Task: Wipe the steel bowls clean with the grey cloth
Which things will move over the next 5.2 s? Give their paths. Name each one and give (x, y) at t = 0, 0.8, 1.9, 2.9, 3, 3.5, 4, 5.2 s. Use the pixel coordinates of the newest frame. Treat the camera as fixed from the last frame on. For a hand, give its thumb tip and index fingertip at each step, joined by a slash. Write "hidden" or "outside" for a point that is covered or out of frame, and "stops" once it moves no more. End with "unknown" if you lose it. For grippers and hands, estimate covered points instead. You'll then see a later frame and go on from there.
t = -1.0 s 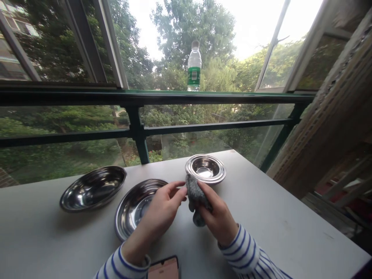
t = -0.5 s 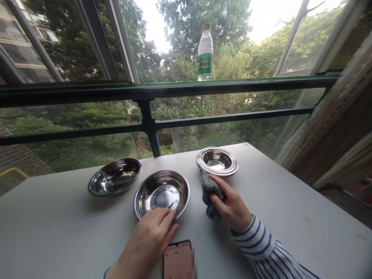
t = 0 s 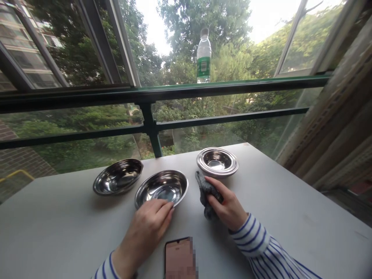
grey cloth: (207, 195) (204, 198) (167, 180) (170, 182) (176, 183) (167, 183) (169, 179) (169, 188)
round steel bowl: (162, 191) (158, 185) (160, 176) (162, 178) (162, 179) (160, 177) (161, 177) (162, 181)
left hand: (172, 211)/(175, 206) (154, 178)/(155, 174) (158, 168)/(162, 165) (159, 171)/(163, 168) (160, 171)/(164, 168) (158, 169)/(162, 168) (157, 170)/(162, 169) (159, 171)/(163, 171)
right hand: (210, 195)/(204, 179) (206, 195)/(202, 182) (171, 188)/(161, 170) (175, 187)/(165, 170) (177, 184)/(168, 167) (169, 194)/(162, 175) (168, 196)/(158, 182) (171, 194)/(160, 182)

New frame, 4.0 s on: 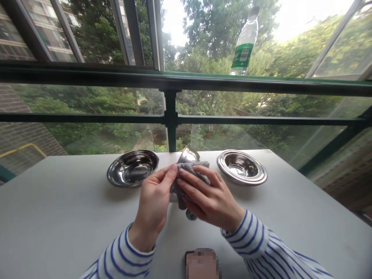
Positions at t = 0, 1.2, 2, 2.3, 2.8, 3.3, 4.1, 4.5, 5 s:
grey cloth: (189, 178) (191, 189) (189, 185) (196, 187) (187, 177) (185, 182) (197, 189) (202, 185) (194, 188)
round steel bowl: (184, 175) (185, 180) (184, 179) (184, 181) (183, 170) (182, 175) (188, 183) stops
left hand: (180, 167)/(184, 166) (182, 168)/(185, 168) (182, 168)/(184, 169) (181, 167)/(183, 168) (172, 161)/(174, 162) (175, 161)/(177, 164) (186, 172)/(191, 172) (187, 173)/(191, 173) (186, 172)/(188, 172)
right hand: (187, 197)/(178, 180) (192, 195)/(182, 180) (194, 191)/(184, 174) (193, 190)/(185, 172) (184, 200)/(174, 189) (182, 204)/(174, 190) (200, 187)/(191, 173) (205, 179)/(197, 165) (200, 187)/(190, 173)

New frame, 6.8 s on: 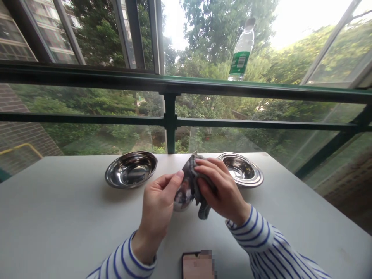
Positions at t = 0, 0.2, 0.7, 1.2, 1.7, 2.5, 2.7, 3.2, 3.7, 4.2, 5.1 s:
grey cloth: (199, 186) (196, 186) (205, 185) (203, 187) (200, 187) (188, 193) (187, 184) (187, 185) (188, 194) (186, 189) (195, 184)
round steel bowl: (187, 184) (187, 183) (189, 185) (188, 184) (184, 183) (183, 182) (179, 174) (183, 179) (183, 182) (183, 179) (188, 183)
left hand: (184, 173)/(186, 180) (185, 174)/(187, 184) (186, 175)/(188, 185) (183, 173)/(185, 181) (179, 169)/(181, 176) (178, 169)/(180, 168) (174, 166)/(175, 168) (180, 169)/(183, 171) (182, 170)/(186, 170) (178, 168)/(183, 169) (185, 175)/(191, 177)
right hand: (200, 184)/(193, 174) (200, 188)/(192, 179) (205, 174)/(199, 164) (202, 181)/(195, 169) (200, 182)/(193, 169) (185, 205)/(179, 194) (181, 214)/(172, 212) (186, 206)/(179, 194) (191, 199)/(182, 188) (190, 204)/(180, 192) (197, 194)/(188, 183)

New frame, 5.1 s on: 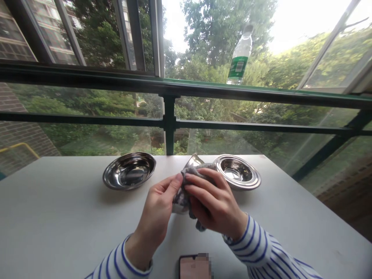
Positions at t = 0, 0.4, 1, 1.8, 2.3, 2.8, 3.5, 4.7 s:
grey cloth: (194, 186) (194, 183) (206, 187) (198, 190) (205, 190) (204, 191) (200, 191) (207, 191)
left hand: (183, 177)/(189, 178) (183, 176)/(190, 177) (185, 176)/(191, 184) (184, 176)/(188, 185) (183, 175)/(186, 182) (182, 174)/(185, 182) (182, 175)/(184, 186) (188, 178)/(191, 187)
right hand: (196, 196)/(187, 185) (196, 197)/(187, 187) (205, 177)/(198, 167) (201, 187)/(191, 175) (204, 179)/(194, 169) (203, 180)/(194, 169) (202, 184)/(191, 171) (205, 178)/(198, 165)

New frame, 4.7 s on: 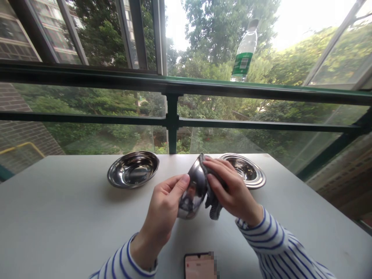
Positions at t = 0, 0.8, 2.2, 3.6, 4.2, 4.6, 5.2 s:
grey cloth: (211, 189) (200, 193) (193, 193) (208, 189) (195, 187) (195, 185) (205, 191)
round steel bowl: (194, 187) (191, 187) (184, 184) (192, 188) (187, 185) (186, 183) (186, 188)
left hand: (191, 176)/(195, 185) (190, 176)/(195, 180) (183, 171)/(188, 170) (191, 177)/(198, 179) (185, 173)/(190, 171) (182, 171)/(187, 170) (182, 170)/(185, 171)
right hand: (209, 176)/(201, 163) (201, 194)/(191, 182) (197, 198)/(188, 188) (207, 180)/(197, 169) (198, 190)/(187, 178) (198, 191)/(188, 179) (204, 183)/(195, 172)

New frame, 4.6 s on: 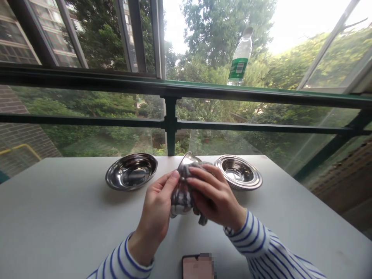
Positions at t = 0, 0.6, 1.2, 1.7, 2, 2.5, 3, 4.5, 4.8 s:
grey cloth: (194, 188) (203, 194) (195, 194) (194, 193) (195, 190) (196, 192) (201, 192) (200, 195) (194, 195)
round steel bowl: (184, 185) (184, 191) (185, 189) (183, 188) (185, 181) (186, 185) (189, 186) (190, 192) (187, 187)
left hand: (180, 173)/(185, 172) (181, 172)/(184, 173) (183, 174)/(188, 176) (184, 174)/(191, 173) (185, 176)/(190, 169) (181, 175)/(187, 178) (186, 180)/(191, 183) (187, 182)/(192, 192) (186, 181)/(190, 184)
right hand: (196, 193)/(186, 181) (202, 185)/(193, 174) (196, 194)/(187, 186) (193, 206)/(183, 195) (198, 196)/(189, 183) (199, 191)/(191, 175) (204, 188)/(194, 173) (203, 187)/(193, 174) (199, 194)/(189, 181)

